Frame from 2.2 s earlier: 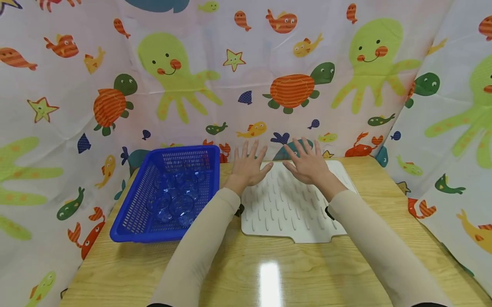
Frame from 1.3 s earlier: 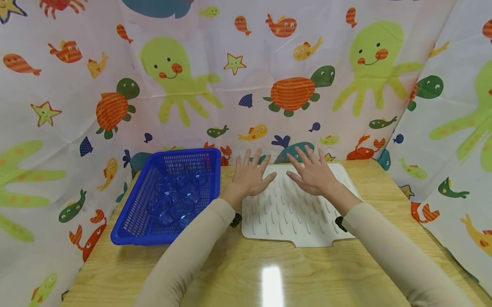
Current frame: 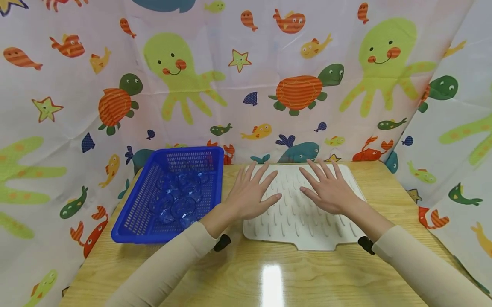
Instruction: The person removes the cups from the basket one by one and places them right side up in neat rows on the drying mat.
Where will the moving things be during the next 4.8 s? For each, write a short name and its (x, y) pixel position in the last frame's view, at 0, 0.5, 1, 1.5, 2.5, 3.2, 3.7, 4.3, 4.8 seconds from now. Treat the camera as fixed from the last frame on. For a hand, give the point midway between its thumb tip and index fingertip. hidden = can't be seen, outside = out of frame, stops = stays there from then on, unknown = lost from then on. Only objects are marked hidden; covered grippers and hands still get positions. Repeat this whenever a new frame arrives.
left hand: (281, 182) (280, 191) (270, 196) (252, 198) (196, 201) (189, 204) (185, 205) stops

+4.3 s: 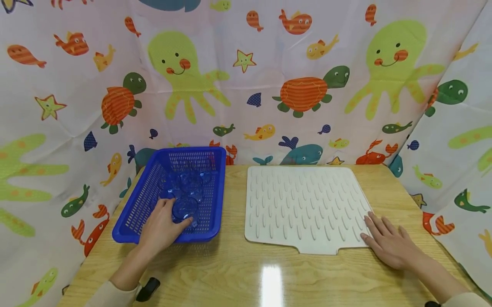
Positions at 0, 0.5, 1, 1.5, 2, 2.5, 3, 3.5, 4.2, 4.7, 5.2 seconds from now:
clear glass cup: (185, 211) (185, 212) (187, 211) (189, 210) (191, 209) (192, 208) (193, 207) (194, 203) (197, 199) (200, 195) (202, 189)
left hand: (186, 208) (186, 208) (188, 208) (190, 207) (193, 206) (194, 206) (197, 205) (202, 198) (205, 193) (206, 190) (207, 184)

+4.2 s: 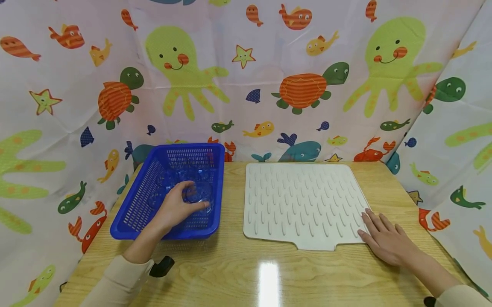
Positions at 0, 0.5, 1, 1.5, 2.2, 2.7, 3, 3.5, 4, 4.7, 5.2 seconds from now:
clear glass cup: (196, 196) (199, 192) (201, 186) (206, 181) (217, 177) (230, 174) (236, 172) (245, 170) (254, 168) (266, 166) (279, 164)
left hand: (204, 190) (205, 187) (206, 181) (209, 176) (222, 171) (232, 167) (239, 164) (248, 163) (256, 161) (268, 159) (281, 158)

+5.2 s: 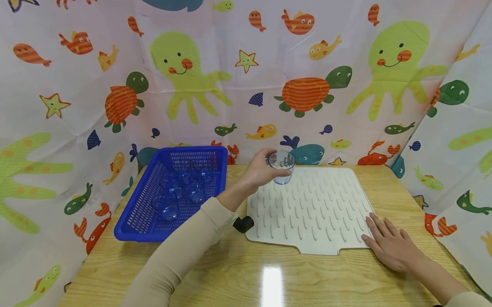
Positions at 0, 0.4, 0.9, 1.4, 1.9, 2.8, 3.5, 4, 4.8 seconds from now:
clear glass cup: (281, 167) (291, 169) (297, 168) (299, 169) (300, 170) (307, 170) (310, 172) stops
left hand: (284, 161) (294, 163) (299, 162) (302, 163) (302, 164) (309, 164) (313, 166) stops

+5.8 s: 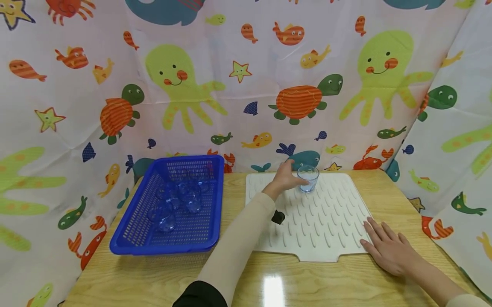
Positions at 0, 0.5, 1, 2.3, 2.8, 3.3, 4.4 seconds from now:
left hand: (302, 170) (297, 170) (294, 171) (270, 178) (256, 184) (226, 190) (167, 200)

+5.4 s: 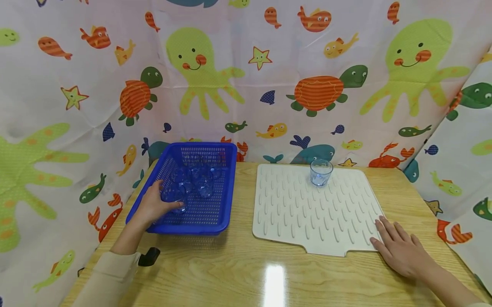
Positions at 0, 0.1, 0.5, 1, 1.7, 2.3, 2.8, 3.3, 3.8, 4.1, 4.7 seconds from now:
clear glass cup: (174, 200) (174, 200) (174, 201) (174, 201) (173, 200) (174, 199) (176, 198) (180, 195) (184, 195) (188, 194) (195, 190)
left hand: (175, 191) (175, 192) (176, 193) (178, 194) (179, 193) (181, 193) (185, 190) (190, 188) (194, 189) (197, 188) (204, 184)

